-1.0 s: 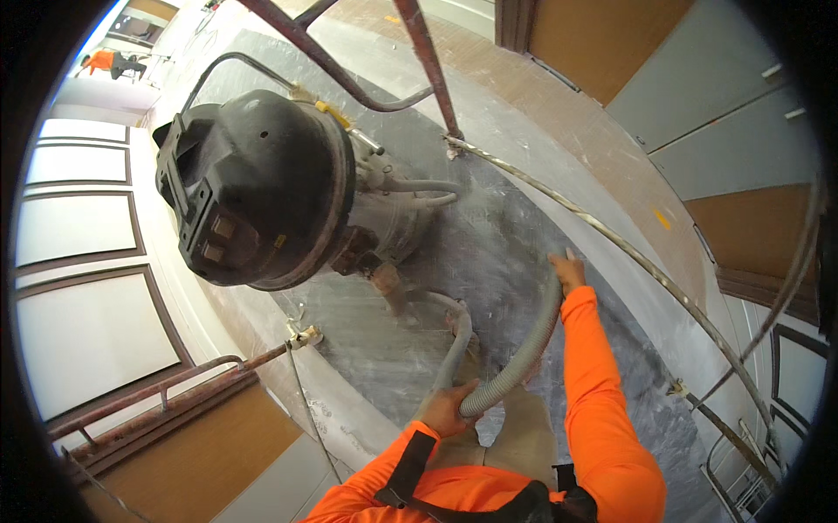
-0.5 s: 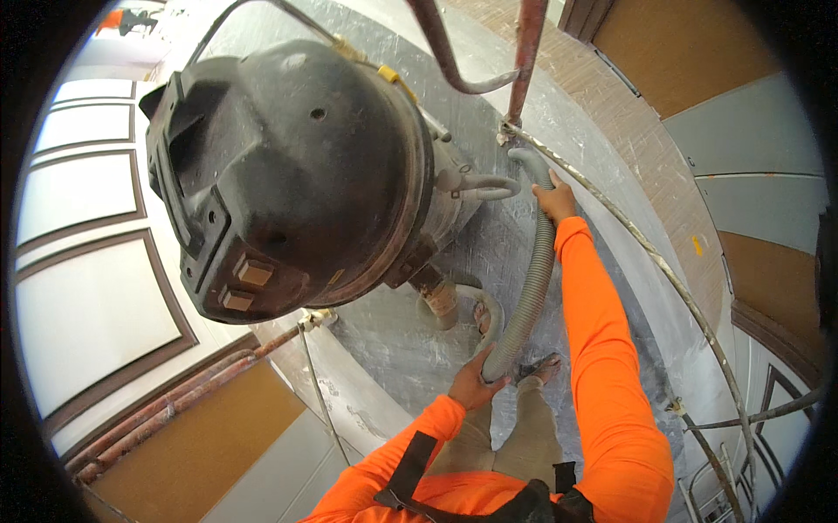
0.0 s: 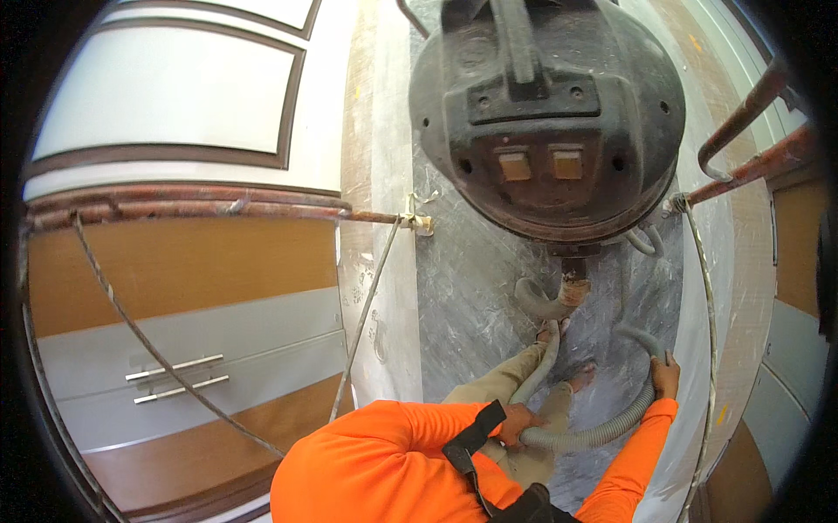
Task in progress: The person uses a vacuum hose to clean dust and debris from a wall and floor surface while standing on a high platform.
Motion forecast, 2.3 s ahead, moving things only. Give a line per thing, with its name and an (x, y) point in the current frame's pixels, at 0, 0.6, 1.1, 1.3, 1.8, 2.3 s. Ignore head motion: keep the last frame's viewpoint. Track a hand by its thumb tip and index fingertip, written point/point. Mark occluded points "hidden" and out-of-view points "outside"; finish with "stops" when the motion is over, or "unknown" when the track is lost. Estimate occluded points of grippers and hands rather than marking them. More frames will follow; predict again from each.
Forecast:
grey corrugated vacuum hose: (576, 442) (613, 402) (589, 457) (599, 443) (575, 431) (572, 441)
left hand: (519, 445)/(549, 424) (583, 430)/(593, 395) (550, 477)/(564, 457) (560, 461)/(567, 441) (544, 458)/(550, 430) (526, 467)/(525, 448)
right hand: (654, 355)/(668, 345) (695, 282)/(704, 275) (641, 348)/(654, 331) (666, 328)/(679, 314) (621, 320)/(635, 306) (634, 335)/(644, 325)

